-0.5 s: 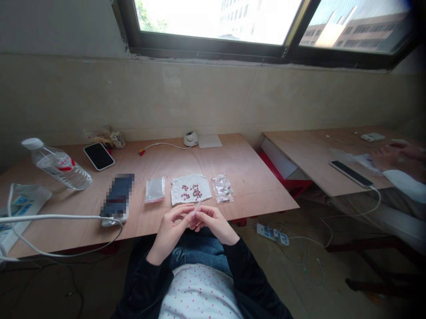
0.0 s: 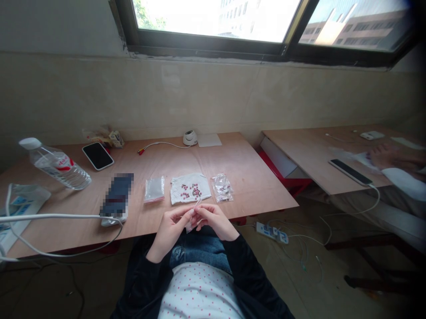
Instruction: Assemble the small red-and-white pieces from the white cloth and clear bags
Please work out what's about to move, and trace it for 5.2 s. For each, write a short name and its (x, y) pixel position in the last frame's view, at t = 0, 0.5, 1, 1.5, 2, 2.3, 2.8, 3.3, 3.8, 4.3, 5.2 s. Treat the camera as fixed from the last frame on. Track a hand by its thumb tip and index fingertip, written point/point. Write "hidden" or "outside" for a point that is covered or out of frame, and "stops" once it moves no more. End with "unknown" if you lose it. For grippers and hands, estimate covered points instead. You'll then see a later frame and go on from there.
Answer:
small clear zip bag: (192, 217) (193, 222) (194, 224) (192, 223) (190, 217) (187, 216) (188, 216) (191, 210) (193, 202) (203, 185) (195, 186)
left hand: (193, 213)/(198, 207) (192, 213)/(196, 212) (195, 214)/(197, 220) (194, 213)/(192, 222) (190, 212)/(187, 221) (185, 210)/(183, 212) (187, 215)/(191, 208) (187, 215)/(194, 207) (185, 211)/(190, 208) (185, 210)/(188, 208) (186, 209)/(178, 191)
right hand: (196, 208)/(192, 216) (194, 208)/(191, 221) (192, 209)/(191, 221) (191, 209)/(191, 221) (191, 210)/(196, 222) (191, 211)/(193, 223) (190, 215)/(190, 224) (196, 205)/(185, 212) (200, 196)/(194, 198) (200, 183)/(206, 179) (191, 196)/(197, 183)

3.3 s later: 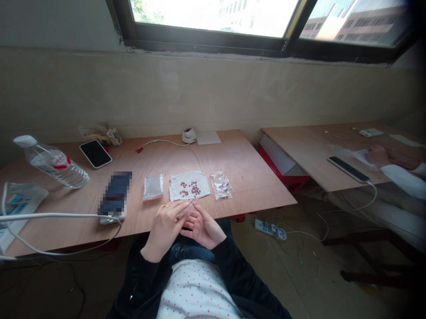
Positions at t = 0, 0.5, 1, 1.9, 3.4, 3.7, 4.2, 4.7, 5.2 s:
small clear zip bag: (189, 208) (192, 200) (202, 183) (193, 184) (188, 195) stops
left hand: (186, 213)/(192, 205) (184, 209)/(189, 206) (183, 208)/(186, 206) (184, 207)/(176, 189) (183, 207)/(181, 208) (183, 208)/(182, 208) stops
right hand: (194, 203)/(183, 210) (198, 194)/(192, 196) (198, 181)/(205, 177) (189, 194)/(196, 181) (194, 207)/(196, 208) (195, 207)/(197, 208) (192, 208)/(193, 210) (189, 212)/(189, 212) (191, 209)/(191, 210)

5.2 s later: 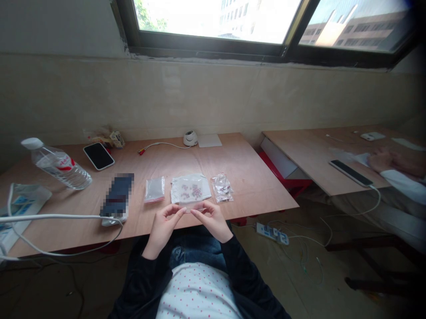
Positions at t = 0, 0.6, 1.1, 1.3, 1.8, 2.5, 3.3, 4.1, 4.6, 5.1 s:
small clear zip bag: (190, 199) (196, 204) (193, 203) (187, 200) (155, 186) (154, 187) hidden hidden hidden hidden
small clear zip bag: hidden hidden hidden hidden (222, 187) (222, 187) hidden (186, 206) (190, 215) (189, 223)
left hand: (186, 211)/(186, 212) (189, 213)/(189, 216) (187, 213)/(186, 217) (182, 210)/(183, 213) (152, 195)/(151, 192) (151, 198)/(141, 192) (164, 199)/(159, 191) (183, 207)/(181, 204) (189, 213)/(191, 212) (194, 217)/(189, 226)
right hand: (192, 211)/(193, 212) (190, 215)/(199, 224) (190, 215)/(205, 229) (192, 210)/(195, 218) (165, 189)/(167, 198) (178, 186)/(182, 193) unknown

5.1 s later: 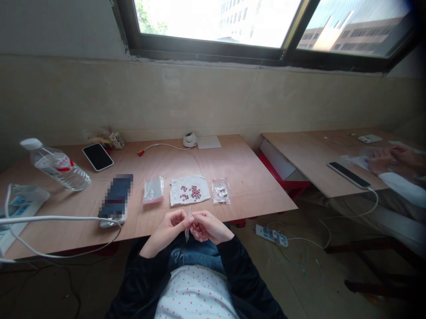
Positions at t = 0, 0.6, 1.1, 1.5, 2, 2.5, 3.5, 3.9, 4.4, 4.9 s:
right hand: (188, 217)/(193, 228) (188, 214)/(192, 229) (189, 213)/(193, 230) (188, 215)/(191, 227) (189, 218)/(193, 225) (190, 214)/(192, 224) (191, 213)/(192, 223) (190, 210)/(192, 219) stops

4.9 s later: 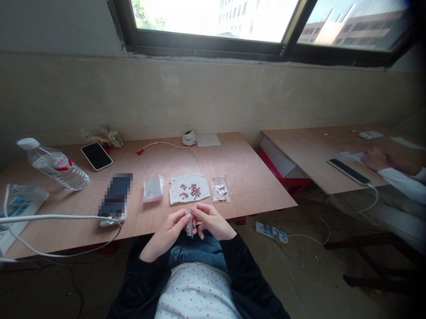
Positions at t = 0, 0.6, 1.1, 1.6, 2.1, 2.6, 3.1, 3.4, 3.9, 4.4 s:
small clear zip bag: (190, 226) (187, 218) (185, 215) (187, 209) (186, 213) (189, 213) (192, 208) (206, 189) (194, 187) (194, 187)
left hand: (191, 215)/(193, 227) (187, 215)/(187, 224) (180, 213)/(182, 212) (182, 214)/(183, 207) (179, 218)/(185, 207) (183, 217)/(190, 210) (184, 214)/(188, 206) (184, 213)/(186, 205) (181, 213)/(183, 207) (173, 210)/(174, 205)
right hand: (193, 209)/(193, 217) (187, 210)/(190, 220) (187, 213)/(188, 221) (187, 215)/(186, 222) (191, 207)/(180, 214) (194, 204)/(185, 209) (196, 202)/(191, 201) (200, 186)/(203, 183) (188, 192)/(193, 181) (188, 192)/(193, 181)

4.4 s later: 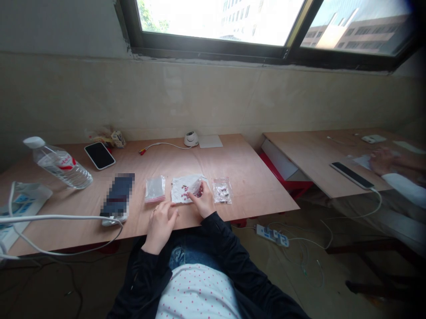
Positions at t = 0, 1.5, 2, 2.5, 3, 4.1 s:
small clear zip bag: (196, 188) (199, 188) (200, 188) (200, 188) (201, 188) (180, 208)
left hand: (175, 210)/(176, 206) (165, 191)/(165, 191) (163, 190)/(164, 191) (163, 192)/(164, 192) (168, 191)/(169, 193) (179, 190)/(182, 190)
right hand: (190, 192)/(195, 182) (192, 194)/(199, 183) (194, 194)/(200, 182) (195, 194)/(200, 184) (195, 194)/(201, 183) (184, 216)/(187, 230)

